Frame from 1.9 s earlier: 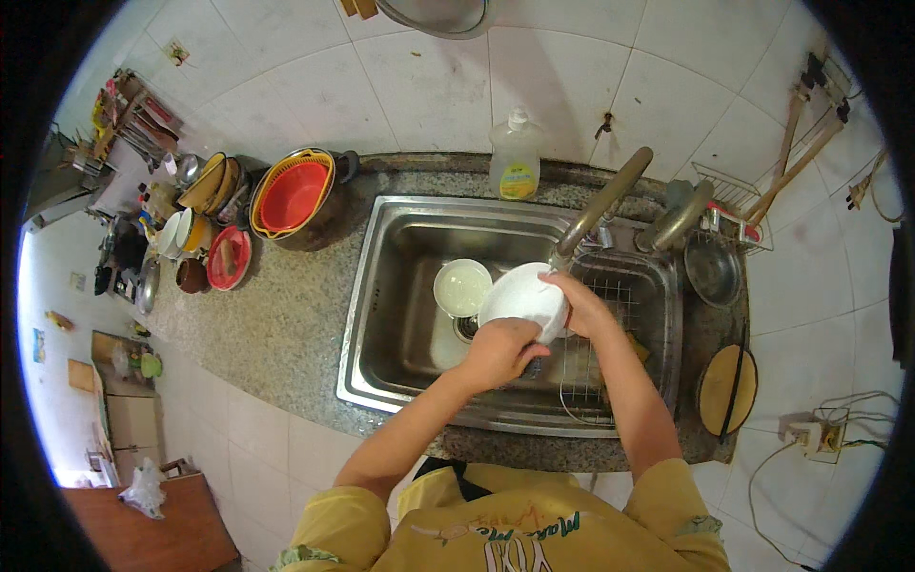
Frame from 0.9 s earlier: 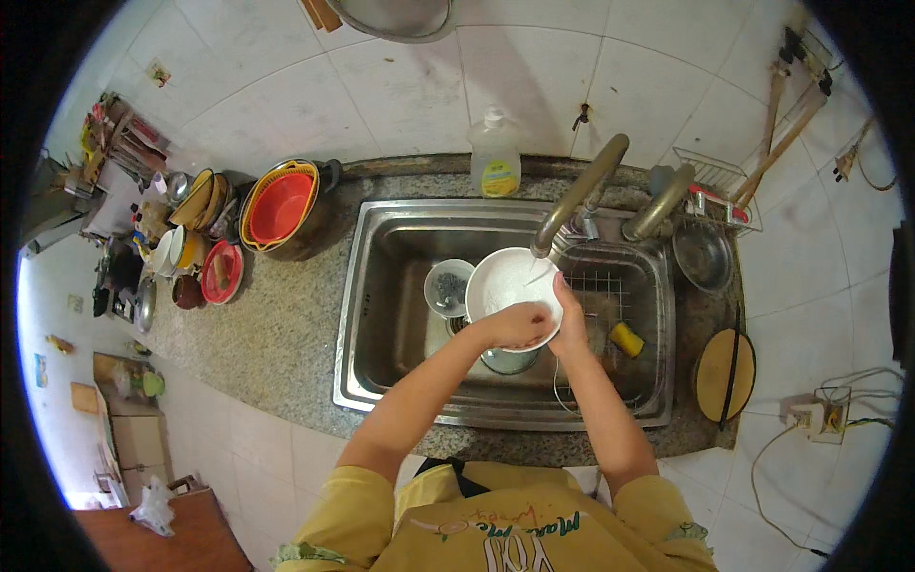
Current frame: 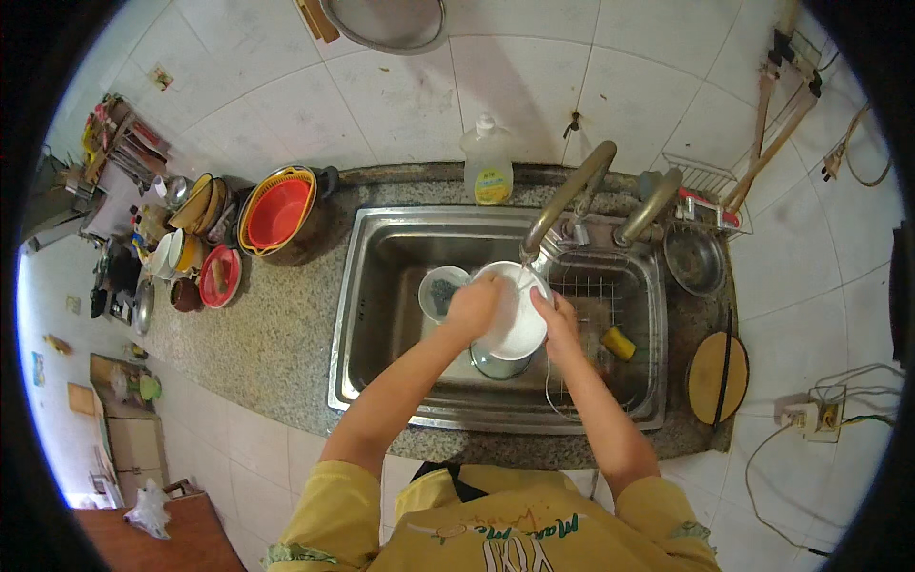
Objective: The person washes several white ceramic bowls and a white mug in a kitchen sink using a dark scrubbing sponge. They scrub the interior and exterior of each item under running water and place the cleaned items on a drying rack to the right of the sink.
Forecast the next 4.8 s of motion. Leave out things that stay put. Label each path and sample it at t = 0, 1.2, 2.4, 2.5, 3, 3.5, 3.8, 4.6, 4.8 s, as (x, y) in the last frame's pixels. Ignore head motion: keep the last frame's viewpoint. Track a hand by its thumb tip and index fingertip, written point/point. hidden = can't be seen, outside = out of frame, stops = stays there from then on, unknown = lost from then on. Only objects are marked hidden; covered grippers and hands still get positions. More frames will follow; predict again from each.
large white ceramic bowl: (510, 310) (519, 276) (527, 271) (525, 272) (524, 285) (546, 287) (553, 278) (566, 294) (563, 299)
left hand: (501, 300)/(501, 289) (514, 313)/(520, 318) (480, 281)/(477, 267) (477, 282)/(476, 265) (498, 287)/(497, 277) (520, 265)/(515, 247) (528, 268)/(525, 242) (549, 285)/(544, 255) (552, 265)/(554, 244)
right hand: (535, 291)/(528, 290) (533, 297)/(529, 290) (564, 291)/(566, 257) (559, 295)/(565, 261) (535, 295)/(534, 264) (582, 274)/(581, 261) (551, 296)/(549, 288) (547, 292)/(525, 298) (538, 307)/(518, 316)

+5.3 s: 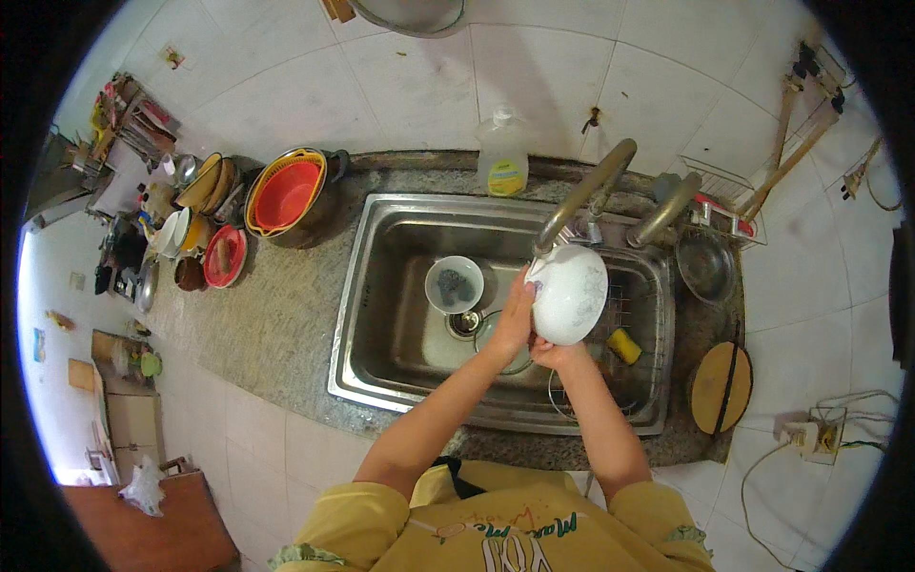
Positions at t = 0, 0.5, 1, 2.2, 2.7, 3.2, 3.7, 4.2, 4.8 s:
large white ceramic bowl: (568, 293) (573, 288) (550, 293) (537, 311) (540, 307) (532, 277) (525, 282) (513, 290) (544, 276)
left hand: (529, 284)/(532, 270) (551, 284)/(539, 258) (507, 284)/(502, 258) (540, 247)/(557, 263) (524, 253)/(545, 259) (485, 273)/(494, 264) (486, 286)/(489, 258) (550, 283)/(564, 269) (521, 302)/(534, 306)
right hand: (552, 301)/(540, 306) (548, 293)/(542, 302) (531, 302)/(515, 316) (546, 316)/(532, 321) (545, 319)/(536, 327) (556, 288)/(561, 280) (545, 291)/(550, 283) (544, 286)/(538, 263) (576, 294)/(585, 261)

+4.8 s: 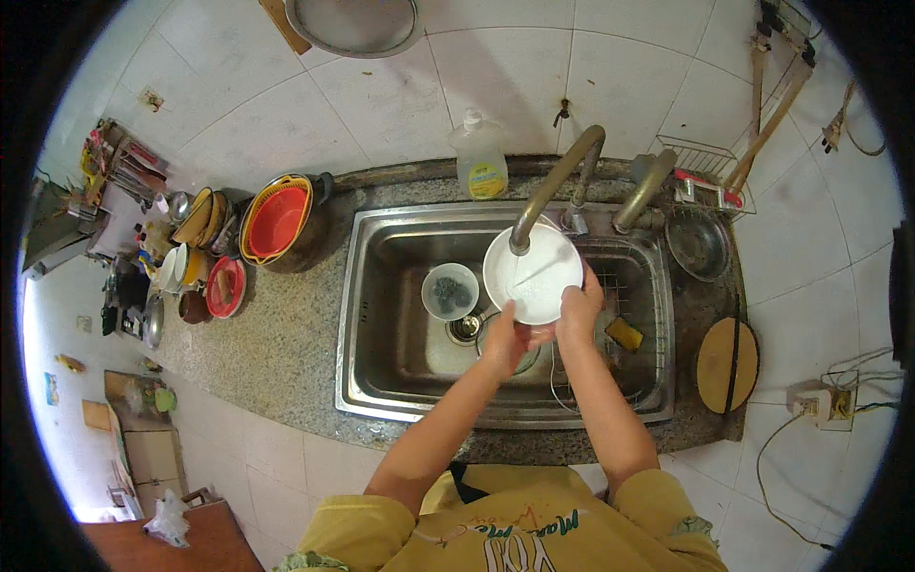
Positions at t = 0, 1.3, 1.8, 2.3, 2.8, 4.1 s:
large white ceramic bowl: (533, 273) (523, 255) (521, 274) (508, 291) (511, 296) (519, 287)
left hand: (514, 302)/(527, 304) (477, 261)/(491, 250) (495, 299)/(502, 288) (495, 314)/(497, 307) (500, 300)/(506, 289) (507, 344)/(520, 333)
right hand: (566, 287)/(571, 253) (573, 270)/(564, 263) (546, 266)/(532, 261) (503, 237)/(510, 250) (492, 242)/(498, 246) (541, 255)/(533, 258)

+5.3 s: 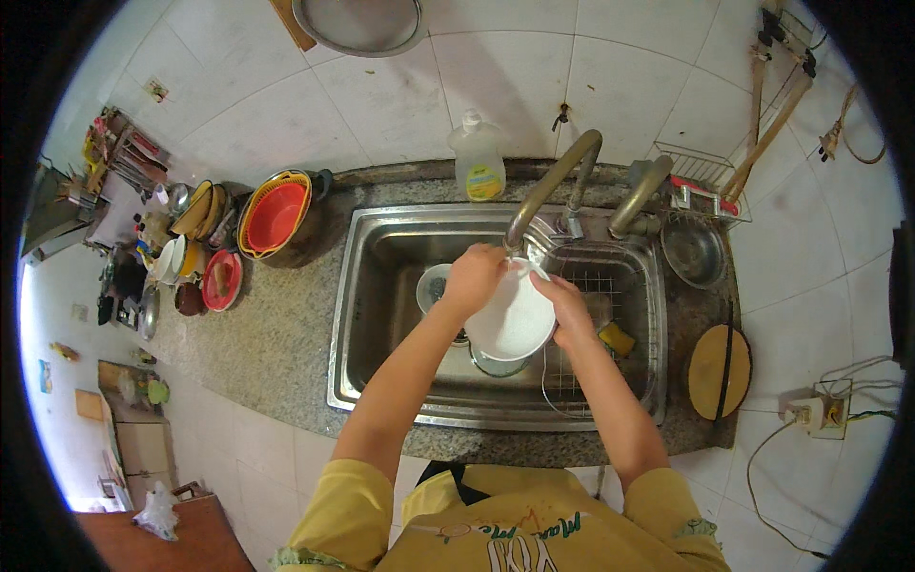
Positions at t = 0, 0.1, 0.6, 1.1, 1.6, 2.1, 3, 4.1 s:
large white ceramic bowl: (510, 309) (515, 294) (523, 281) (515, 306) (546, 274) (496, 302) (493, 298) (502, 283)
left hand: (507, 266)/(499, 267) (490, 277)/(482, 282) (485, 303)/(479, 286) (513, 281)/(519, 272) (536, 307)/(534, 291) (474, 300)/(478, 281) (453, 317)/(451, 306) (512, 311)/(474, 278)
right hand: (533, 273)/(528, 275) (541, 273)/(540, 263) (523, 293)/(521, 291) (538, 306)/(537, 283) (562, 309)/(562, 294) (510, 303)/(504, 276) (519, 286)/(516, 274) (511, 285)/(506, 284)

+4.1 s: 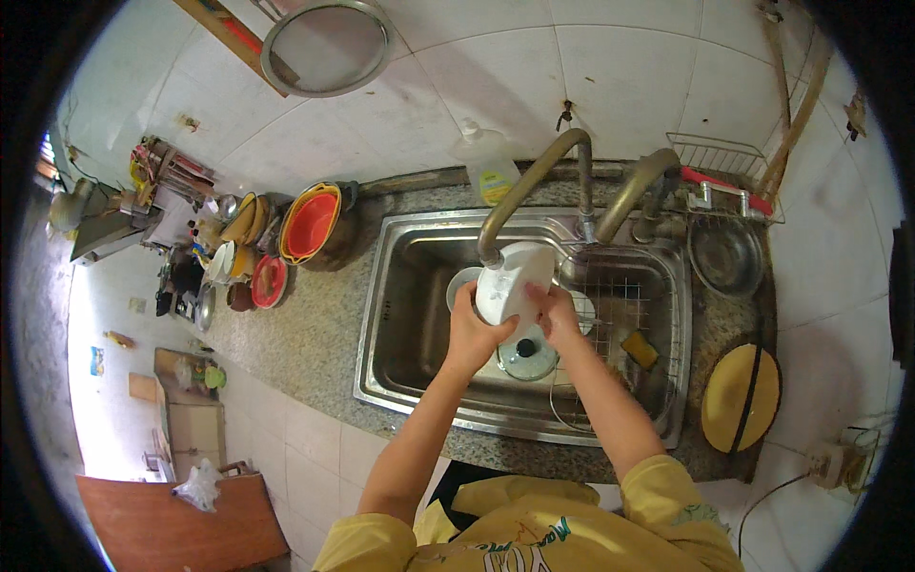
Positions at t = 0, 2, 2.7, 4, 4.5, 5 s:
large white ceramic bowl: (515, 289) (497, 300) (528, 272) (501, 280) (517, 279) (519, 303)
left hand: (516, 319)/(483, 284) (470, 290)/(478, 269) (514, 311)/(519, 305) (462, 307)/(448, 274) (483, 319)/(476, 277) (484, 261)/(501, 265)
right hand: (529, 290)/(526, 289) (517, 295)/(513, 265) (555, 287)/(556, 264) (546, 269)/(528, 269) (553, 266)/(536, 264) (556, 270)/(541, 289)

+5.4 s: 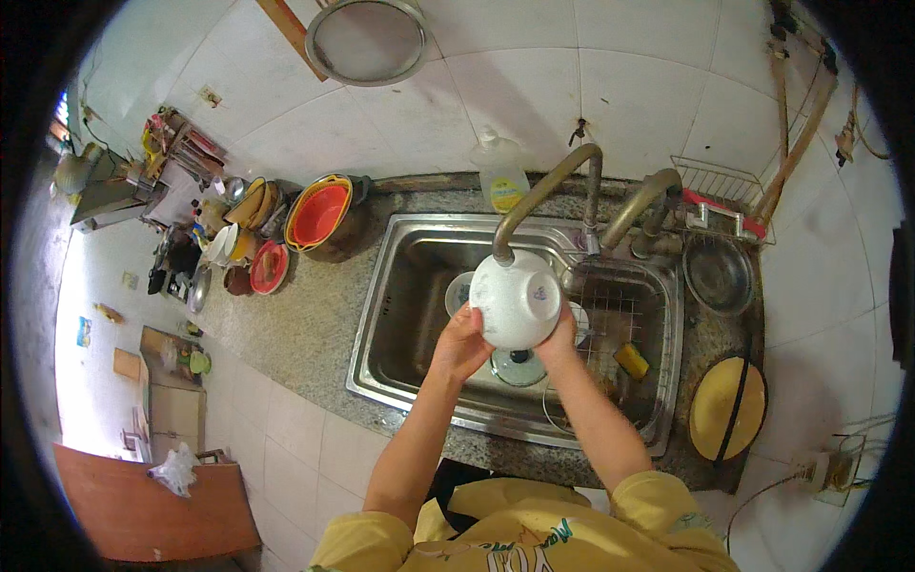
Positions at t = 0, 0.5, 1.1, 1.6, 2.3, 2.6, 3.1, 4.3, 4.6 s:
large white ceramic bowl: (515, 299) (499, 311) (519, 309) (501, 298) (387, 284) (253, 308) (203, 245) (236, 241) (227, 242)
small white ceramic bowl: (457, 295) (457, 295) (457, 295) (457, 295) (481, 305) (482, 300) (467, 301) (490, 304) (491, 288)
dark scrubbing sponge: (463, 295) hidden hidden hidden (483, 307) (477, 301) hidden hidden hidden
left hand: (474, 310)/(493, 293) (494, 363)/(502, 355) (497, 288)/(491, 285) (467, 318)/(466, 312) (359, 303)/(362, 301) (249, 335)/(249, 339) (208, 259)/(209, 263) (225, 250)/(232, 250) (220, 261)/(228, 259)
right hand: (556, 288)/(536, 281) (527, 281)/(516, 291) (556, 297)/(558, 283) (523, 314)/(520, 315) (493, 324)/(499, 311) (491, 331)/(495, 305) (508, 307)/(517, 311) (578, 299)/(581, 294) (582, 290)/(580, 281)

